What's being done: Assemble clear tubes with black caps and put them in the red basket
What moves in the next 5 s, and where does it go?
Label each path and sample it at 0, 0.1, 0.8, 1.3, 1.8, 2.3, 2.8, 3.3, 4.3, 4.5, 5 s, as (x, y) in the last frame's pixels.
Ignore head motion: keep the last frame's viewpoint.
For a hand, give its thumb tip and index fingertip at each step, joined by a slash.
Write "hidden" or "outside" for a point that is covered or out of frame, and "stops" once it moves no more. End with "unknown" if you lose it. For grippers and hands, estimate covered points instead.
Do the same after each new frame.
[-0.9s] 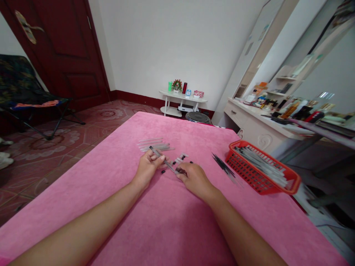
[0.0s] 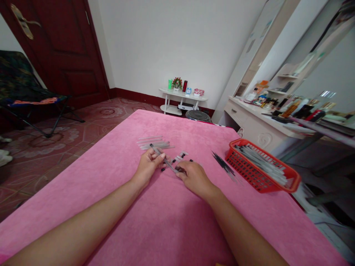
clear pen tube: (165, 160) (165, 160) (165, 159) (165, 159) (164, 159) (164, 160) (164, 158) (160, 155) (152, 154) (159, 154) (165, 161)
left hand: (168, 154)/(163, 152) (168, 154)/(163, 153) (168, 154)/(164, 153) (168, 154)/(164, 153) (168, 154)/(164, 154) (168, 154)/(164, 155) (167, 154)/(163, 153) (163, 151)/(160, 150) (159, 148)/(159, 150) (170, 158)/(170, 155) (176, 168)/(177, 166)
right hand: (178, 173)/(175, 173) (178, 173)/(175, 173) (178, 173)/(175, 173) (178, 173)/(175, 172) (178, 174)/(175, 173) (178, 173)/(175, 172) (179, 170)/(176, 169) (176, 170)/(177, 169) (179, 170)/(180, 169) (179, 168)/(180, 166) (179, 170)/(181, 170)

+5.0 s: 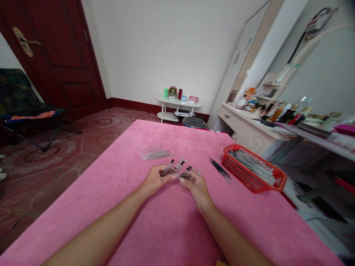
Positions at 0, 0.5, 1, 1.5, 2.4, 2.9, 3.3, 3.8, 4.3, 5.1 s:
clear pen tube: (166, 170) (161, 166) (169, 172) (163, 164) (163, 163) (165, 165) (168, 170) (171, 173) (215, 153) hidden
left hand: (177, 176)/(178, 174) (172, 169)/(171, 169) (179, 179)/(179, 177) (172, 164)/(174, 170) (165, 158)/(170, 164) (168, 160)/(171, 167) (173, 168)/(172, 172) (176, 171)/(176, 174) (177, 170)/(177, 168) (162, 163)/(166, 160)
right hand: (180, 178)/(182, 177) (187, 178)/(187, 177) (178, 179)/(179, 180) (181, 179)/(180, 172) (188, 172)/(189, 172) (186, 173)/(188, 173) (186, 175)/(188, 177) (186, 179)/(188, 182) (222, 163)/(218, 164) (227, 164)/(224, 157)

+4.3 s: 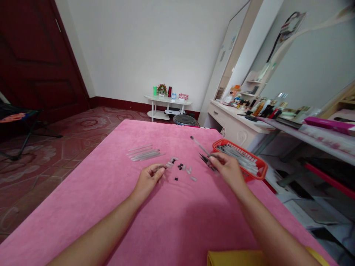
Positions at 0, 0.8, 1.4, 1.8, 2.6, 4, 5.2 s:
clear pen tube: hidden hidden hidden hidden (150, 165) (154, 164) (157, 170)
thin black pen refill: hidden hidden hidden hidden (202, 157) (181, 158) (181, 164)
left hand: (166, 169)/(167, 167) (152, 163)/(157, 160) (151, 164)/(156, 158) (152, 165)/(155, 162) (151, 165)/(155, 165) (154, 166)/(163, 160) (156, 172)/(166, 169)
right hand: (210, 158)/(207, 160) (214, 159)/(212, 152) unknown

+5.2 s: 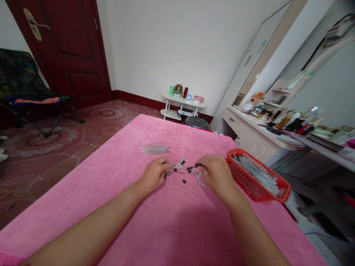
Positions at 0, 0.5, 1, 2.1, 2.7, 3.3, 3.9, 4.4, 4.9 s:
clear pen tube: (166, 168) (162, 159) (163, 162) (169, 170) stops
thin black pen refill: (193, 167) (174, 152) hidden hidden hidden hidden hidden hidden hidden
small black end cap: (184, 181) (184, 181) (186, 173) (187, 169) hidden hidden hidden hidden hidden
left hand: (165, 170)/(176, 169) (165, 161)/(171, 157) (166, 162)/(172, 160) (168, 172)/(176, 171) stops
right hand: (200, 166)/(196, 168) (197, 166)/(191, 162) (187, 176)/(184, 175) (189, 171)/(185, 169) (186, 168)/(187, 172) (187, 168)/(186, 172) (187, 167)/(188, 176) (188, 168)/(188, 175) (186, 170)/(187, 173)

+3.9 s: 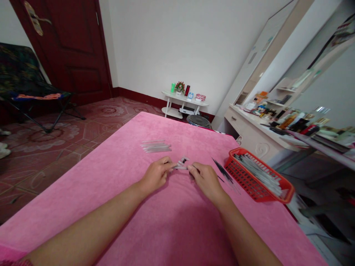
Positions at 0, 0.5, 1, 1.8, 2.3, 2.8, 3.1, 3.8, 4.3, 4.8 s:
clear pen tube: (171, 168) (172, 168) (172, 168) (161, 153) (161, 155) (162, 155) (163, 155) (162, 156) (167, 159) (169, 165)
small black end cap: hidden hidden hidden (153, 142) (151, 144) (152, 144) (152, 145) (149, 148) (152, 150) (151, 156)
clear pen cap: hidden hidden hidden hidden hidden hidden (198, 177) (185, 170) (181, 169) (184, 171)
left hand: (169, 170)/(178, 171) (169, 170)/(179, 171) (169, 170)/(180, 169) (167, 155)/(165, 152) (167, 156)/(164, 153) (168, 156)/(165, 154) (169, 156)/(166, 154) (168, 155)/(165, 155) (172, 159)/(167, 159) (174, 163)/(166, 163)
right hand: (189, 166)/(189, 175) (190, 166)/(189, 174) (187, 168)/(189, 172) (196, 168)/(193, 167) (197, 171)/(193, 167) (197, 173)/(194, 168) (199, 175)/(201, 172) (186, 172)/(184, 170) (185, 172)/(183, 169) (187, 172)/(184, 172)

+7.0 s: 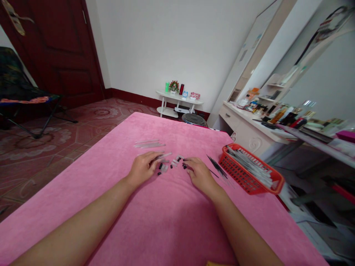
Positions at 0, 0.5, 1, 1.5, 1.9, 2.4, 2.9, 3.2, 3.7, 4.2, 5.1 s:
clear pen tube: (160, 157) (158, 155) (161, 161) (165, 165) stops
thin black pen refill: hidden hidden (192, 161) (185, 166) (189, 164) (186, 166) (188, 165) (187, 165) (188, 166) (186, 168) (185, 168)
left hand: (160, 159)/(165, 154) (159, 159)/(162, 158) (162, 163)/(167, 158) (166, 168)/(170, 164) (166, 168)/(171, 165) (166, 168)/(171, 166) (166, 168)/(170, 165) (166, 168)/(170, 166) (166, 168)/(170, 166) (166, 170)/(170, 168) (167, 170)/(169, 169)
right hand: (190, 170)/(182, 164) (205, 164)/(202, 162) (197, 163)/(195, 164) (189, 167)/(186, 167) (195, 165)/(191, 165) (192, 166)/(188, 166) (194, 166)/(190, 166) (193, 166)/(190, 166) (193, 167)/(190, 167) (192, 168)/(188, 168) (190, 169)/(187, 170)

